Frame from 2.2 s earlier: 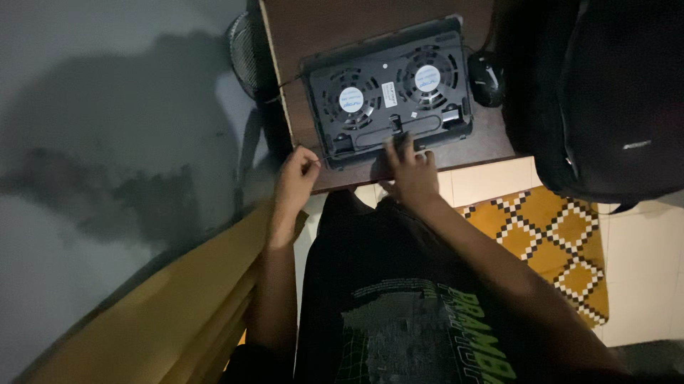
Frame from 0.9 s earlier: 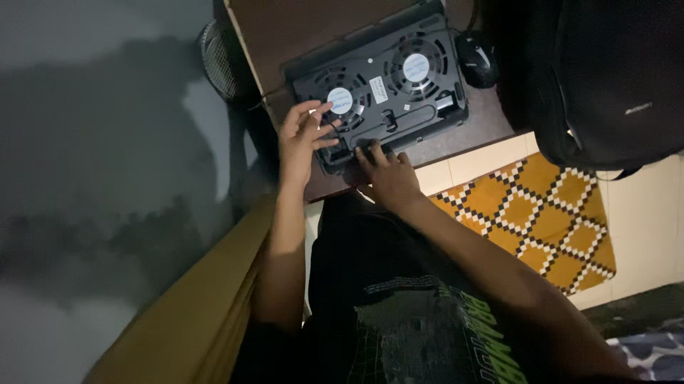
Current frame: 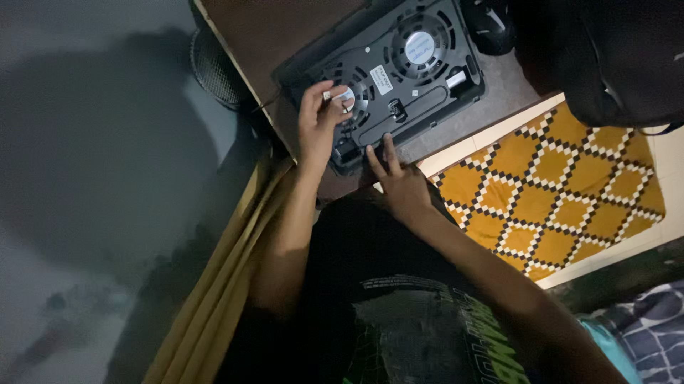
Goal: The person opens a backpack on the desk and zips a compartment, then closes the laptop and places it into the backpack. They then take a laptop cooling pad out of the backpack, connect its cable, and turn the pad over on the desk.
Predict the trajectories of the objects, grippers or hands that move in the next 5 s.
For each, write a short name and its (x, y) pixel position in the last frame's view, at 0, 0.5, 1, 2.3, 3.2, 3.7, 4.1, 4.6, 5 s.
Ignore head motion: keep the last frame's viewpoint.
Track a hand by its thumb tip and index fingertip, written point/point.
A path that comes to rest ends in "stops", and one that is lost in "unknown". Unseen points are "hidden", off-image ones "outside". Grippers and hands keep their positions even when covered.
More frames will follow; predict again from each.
cooling pad's thin black USB cable: (347, 111) (359, 106) (374, 100) (403, 108) (405, 104) (401, 108) (399, 109) (396, 115) (391, 114)
left hand: (335, 99)/(331, 84) (348, 104)/(344, 79) (370, 92)/(377, 73) (401, 111)/(412, 103) (397, 101)/(409, 92) (399, 104)/(408, 103) (391, 107)/(402, 99) (384, 119)/(394, 111) (377, 125)/(389, 116)

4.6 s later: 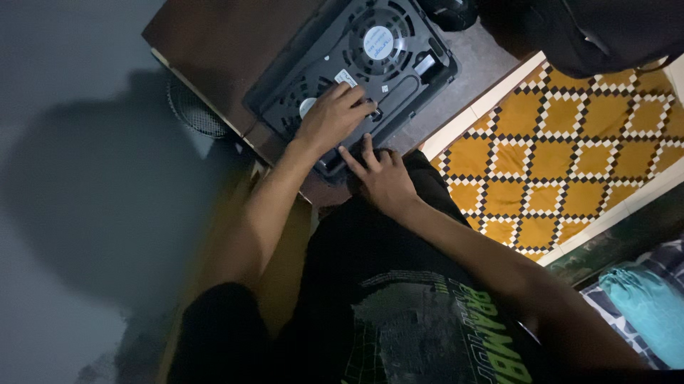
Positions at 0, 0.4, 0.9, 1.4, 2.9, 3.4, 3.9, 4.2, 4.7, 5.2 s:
left hand: (362, 117)/(370, 107) (355, 124)/(365, 114) (356, 123)/(363, 111) (355, 118)/(366, 107) (364, 109)/(369, 99) (359, 104)/(371, 95) (359, 106)/(369, 101) (365, 106)/(368, 99) (365, 107)/(367, 81) (357, 97)/(352, 86)

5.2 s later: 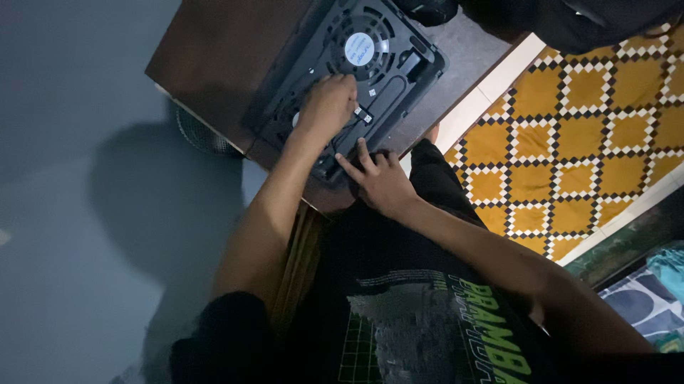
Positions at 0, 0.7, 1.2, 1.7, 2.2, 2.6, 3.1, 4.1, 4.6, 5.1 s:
black dual-fan laptop cooling pad: (338, 84) (338, 84) (338, 84) (338, 84) (338, 84) (338, 84) (338, 84) (338, 84) (368, 68) (388, 66)
cooling pad's thin black USB cable: (358, 113) (363, 115) (350, 129) stops
left hand: (357, 104)/(351, 94) (363, 112)/(350, 84) (330, 102)/(324, 101) (310, 128)/(303, 117) (292, 152)/(293, 145) (340, 162)/(318, 152) (338, 155)/(317, 152) (334, 144)/(311, 140) (348, 147)/(317, 143) (334, 148)/(319, 140)
right hand: (361, 188)/(337, 157) (359, 188)/(339, 154) (365, 184)/(355, 157) (422, 120)/(436, 73) (466, 76)/(471, 46) (445, 61)/(435, 34) (438, 58)/(437, 38) (443, 49)/outside (460, 43)/(465, 1) (492, 22)/(489, 31)

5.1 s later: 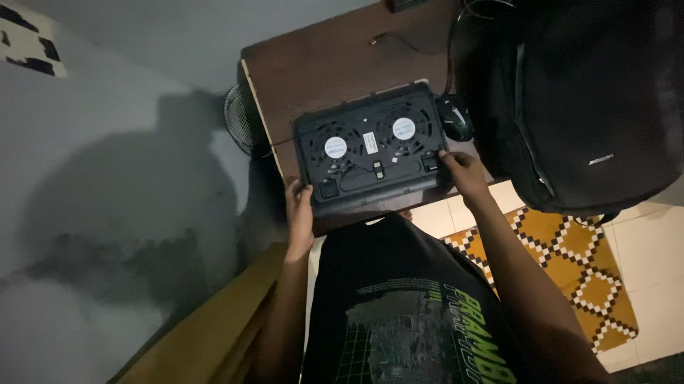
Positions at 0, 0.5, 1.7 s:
black dual-fan laptop cooling pad: (370, 145) (381, 155) (424, 111)
left hand: (308, 186)/(298, 177) (297, 206)/(301, 183) (301, 123)/(271, 116)
right hand: (443, 154)/(441, 159) (472, 149)/(465, 141) (477, 136)/(477, 121)

